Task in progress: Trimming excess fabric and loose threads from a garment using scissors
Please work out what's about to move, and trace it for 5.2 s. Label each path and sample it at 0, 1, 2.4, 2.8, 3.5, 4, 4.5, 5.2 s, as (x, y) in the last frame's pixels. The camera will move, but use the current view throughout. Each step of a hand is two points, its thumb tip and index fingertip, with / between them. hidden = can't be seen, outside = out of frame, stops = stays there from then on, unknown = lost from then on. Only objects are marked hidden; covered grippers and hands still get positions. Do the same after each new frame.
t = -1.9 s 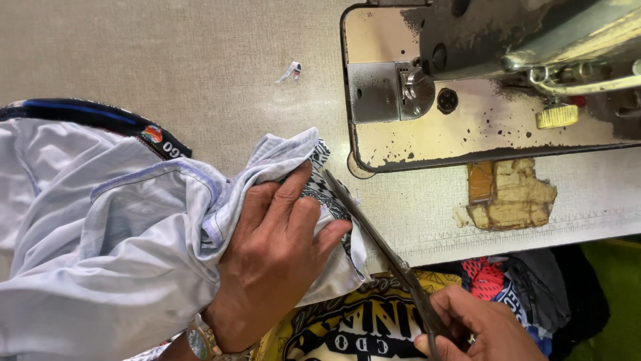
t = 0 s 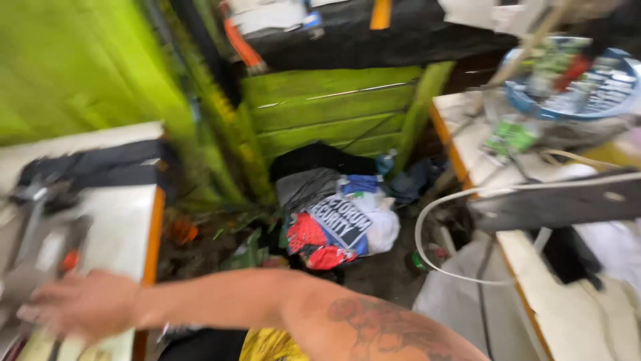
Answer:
right hand: (56, 343)/(21, 310) outside outside outside outside outside outside outside

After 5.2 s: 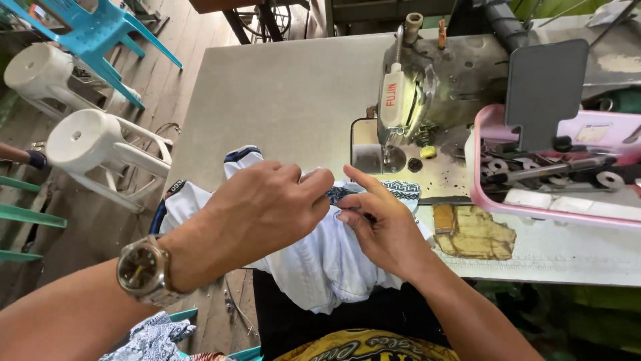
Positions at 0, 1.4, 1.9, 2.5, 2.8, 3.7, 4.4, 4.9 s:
white jersey with patterned trim: (311, 246) (302, 217) (267, 218) (270, 218) (270, 218) (273, 226) (260, 254) (269, 235)
left hand: (305, 192)/(297, 208) (321, 233)/(316, 240) (293, 230)/(286, 243) (283, 245)/(278, 241) (279, 238)/(275, 233) (309, 251)/(320, 244) (254, 225)/(251, 215) (271, 223)/(258, 216)
right hand: (344, 214)/(340, 210) (372, 249)/(374, 229) (356, 250)/(363, 240) (355, 249)/(354, 237) (358, 249)/(356, 239) (404, 206)/(409, 205) (335, 220)/(339, 220) (351, 235)/(353, 228)

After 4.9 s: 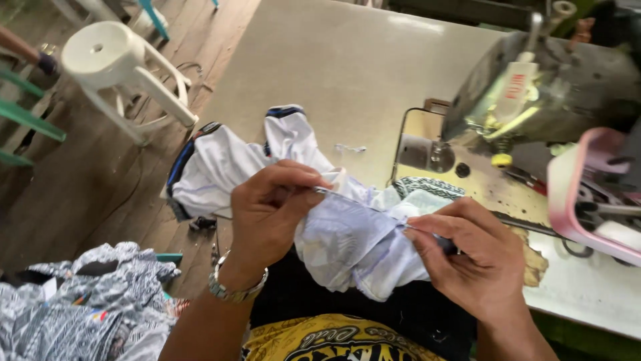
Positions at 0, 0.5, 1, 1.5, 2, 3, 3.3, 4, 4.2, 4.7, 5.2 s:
white jersey with patterned trim: (320, 206) (333, 203) (319, 199) (301, 191) (319, 192) (315, 205) (317, 205) (324, 213) (330, 219) (321, 198) (317, 204)
left hand: (325, 193)/(316, 182) (347, 202)/(335, 178) (353, 193)/(343, 176) (339, 197)/(328, 175) (349, 202)/(340, 177) (351, 239)/(353, 232) (345, 211)/(353, 201) (354, 196)/(361, 191) (382, 169)/(395, 157) (290, 92)/(274, 64) (318, 180)/(327, 158)
right hand: (407, 228)/(412, 221) (425, 221)/(429, 219) (427, 221)/(432, 219) (414, 221)/(420, 218) (422, 227)/(427, 224) (408, 243)/(409, 239) (385, 223)/(390, 225) (378, 225)/(379, 221) (375, 224)/(378, 222) (377, 224)/(380, 221) (384, 214)/(383, 214)

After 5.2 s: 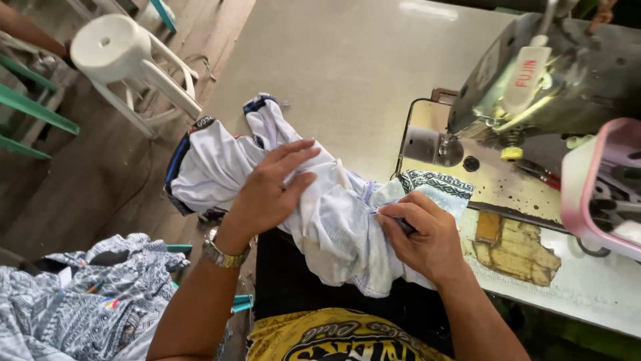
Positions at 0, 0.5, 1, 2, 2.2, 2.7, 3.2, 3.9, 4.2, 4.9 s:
white jersey with patterned trim: (311, 201) (338, 203) (326, 197) (323, 201) (317, 190) (322, 188) (313, 191) (299, 193) (296, 187) (296, 193)
left hand: (312, 176)/(321, 154) (340, 189)/(339, 183) (350, 195)/(368, 183) (374, 182)/(366, 187) (396, 182)/(401, 165) (435, 223)/(416, 220) (421, 210)/(421, 201) (420, 209)/(415, 212) (425, 208)/(419, 212) (412, 208)/(407, 216)
right hand: (379, 211)/(378, 211) (399, 215)/(398, 215) (404, 227)/(405, 225) (415, 281)/(408, 274) (418, 284)/(411, 280) (462, 276)/(452, 271) (453, 251)/(448, 240) (438, 226)/(438, 227) (426, 228)/(426, 234) (412, 231)/(414, 227)

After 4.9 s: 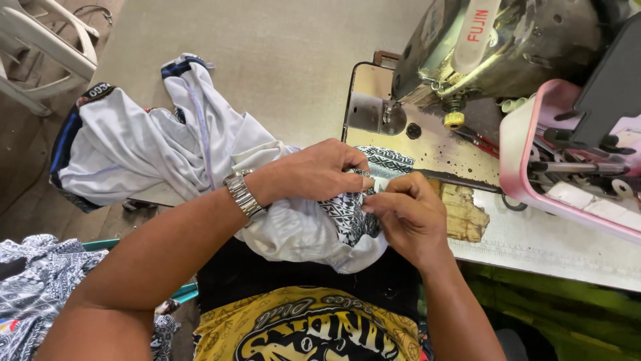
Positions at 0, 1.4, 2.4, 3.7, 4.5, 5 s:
left hand: (363, 179)/(358, 187) (367, 211)/(397, 160) (359, 206)/(395, 147) (355, 215)/(399, 174) (348, 223)/(395, 167) (346, 222)/(393, 171)
right hand: (364, 202)/(366, 198) (393, 190)/(395, 196) (381, 212)/(387, 201) (376, 227)/(375, 233) (393, 222)/(397, 233) (383, 216)/(382, 226)

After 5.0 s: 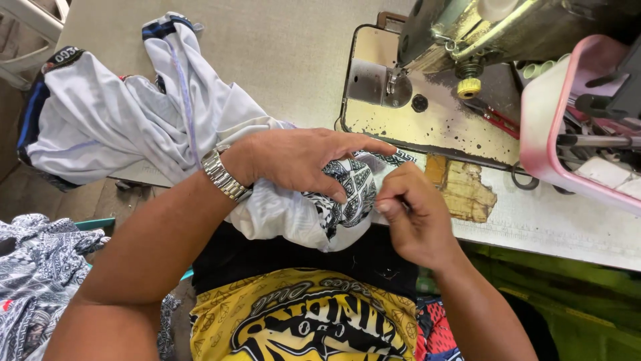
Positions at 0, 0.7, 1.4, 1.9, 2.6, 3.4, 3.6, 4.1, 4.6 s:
white jersey with patterned trim: (220, 145) (225, 148) (236, 154) (216, 151) (179, 161) (205, 159) (181, 160) (189, 154) (192, 145)
left hand: (341, 204)/(393, 148) (345, 212)/(392, 157) (354, 175)/(371, 152) (349, 165)/(360, 164) (327, 169)/(328, 178) (337, 158)/(352, 165) (327, 159)/(359, 168) (340, 162)/(341, 169) (339, 175)/(340, 176)
right hand: (381, 197)/(379, 207) (361, 205)/(375, 183) (400, 211)/(381, 202) (333, 181)/(335, 163) (327, 187)/(330, 158) (395, 178)/(356, 151) (364, 199)/(343, 170) (382, 192)/(376, 187) (345, 198)/(349, 182)

